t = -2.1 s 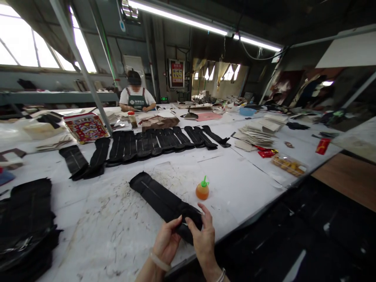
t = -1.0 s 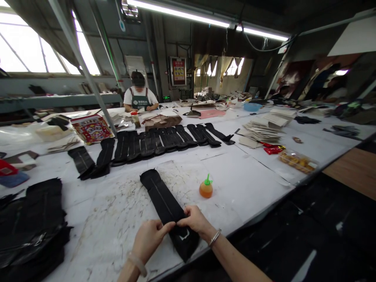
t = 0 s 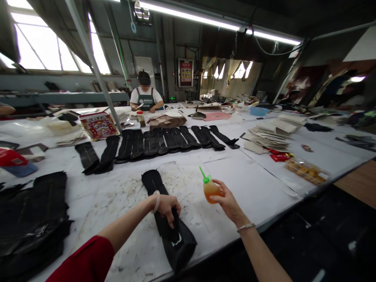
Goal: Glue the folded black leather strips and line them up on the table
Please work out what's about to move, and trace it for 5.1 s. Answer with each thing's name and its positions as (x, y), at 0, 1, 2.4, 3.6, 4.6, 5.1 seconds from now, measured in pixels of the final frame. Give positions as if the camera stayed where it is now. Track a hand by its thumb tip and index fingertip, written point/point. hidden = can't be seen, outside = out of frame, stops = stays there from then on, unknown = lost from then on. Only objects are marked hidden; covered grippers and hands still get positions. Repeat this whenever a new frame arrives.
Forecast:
black leather zippered strip: (166, 215) (159, 221) (160, 218) (168, 204) (170, 194) (171, 191)
amber glue bottle with green nozzle: (212, 191) (194, 192) (194, 188) (221, 190) (226, 188) (226, 192)
left hand: (174, 231)/(175, 220) (163, 227)/(166, 218) (161, 223)/(166, 216) (168, 201)/(170, 196) (169, 189)/(170, 186) (170, 183)/(171, 181)
right hand: (212, 195)/(213, 181) (193, 197)/(194, 176) (196, 189)/(191, 173) (226, 186)/(220, 180) (231, 186)/(228, 177) (231, 191)/(228, 180)

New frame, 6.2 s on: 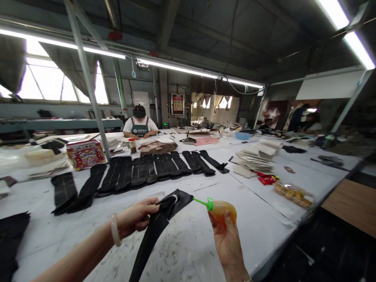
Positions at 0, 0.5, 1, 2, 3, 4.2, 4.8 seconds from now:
black leather zippered strip: (155, 229) (157, 236) (157, 238) (154, 257) (176, 240) (179, 233) (173, 240)
amber glue bottle with green nozzle: (222, 212) (220, 214) (214, 217) (210, 220) stops
left hand: (163, 209)/(157, 208) (168, 204)/(161, 207) (170, 203)/(164, 206) (160, 243)/(155, 240) (181, 245)/(188, 248) (195, 261)/(192, 250) (183, 272)/(185, 255)
right hand: (227, 209)/(224, 206) (223, 211)/(226, 203) (218, 213)/(216, 208) (206, 220)/(212, 216) (197, 263)/(193, 269) (205, 269)/(190, 258) (183, 257)/(187, 252)

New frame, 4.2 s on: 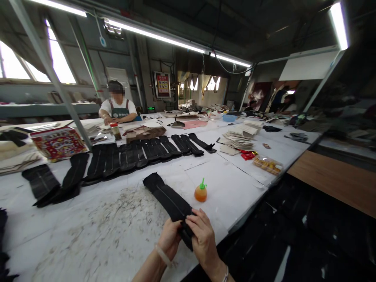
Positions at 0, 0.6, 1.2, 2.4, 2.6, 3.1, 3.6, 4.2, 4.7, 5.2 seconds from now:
black leather zippered strip: (172, 204) (167, 211) (165, 217) (160, 224) (158, 226) (157, 225) (157, 225) (158, 224) (158, 222) (160, 219)
amber glue bottle with green nozzle: (201, 193) (201, 193) (201, 193) (219, 188) (207, 194) (190, 193) (184, 190) (186, 189) (195, 191) (203, 194)
left hand: (187, 223)/(185, 215) (178, 231)/(179, 219) (175, 245)/(182, 217) (160, 229)/(167, 219) (166, 216)/(168, 209) (158, 223)/(166, 210) (158, 230)/(164, 223) (160, 226)/(165, 221) (158, 224)/(164, 216) (160, 216)/(163, 211)
right hand: (196, 227)/(183, 221) (177, 222)/(180, 218) (174, 233)/(179, 228) (226, 181)/(220, 178) (211, 190)/(207, 183) (191, 197)/(191, 179) (183, 196)/(180, 177) (187, 191)/(183, 176) (197, 191)/(192, 177) (206, 193)/(201, 181)

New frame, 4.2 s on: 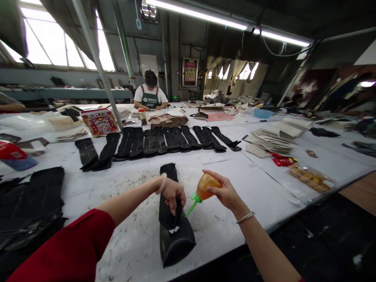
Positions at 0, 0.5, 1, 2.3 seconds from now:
black leather zippered strip: (172, 213) (173, 212) (174, 209) (181, 191)
amber glue bottle with green nozzle: (206, 186) (216, 191) (225, 196) (246, 197)
left hand: (174, 217)/(179, 212) (173, 214)/(179, 207) (175, 207)/(179, 202) (185, 186)/(184, 184)
right hand: (207, 189)/(204, 171) (218, 192)/(214, 175) (228, 197)/(223, 181) (252, 195)/(251, 181)

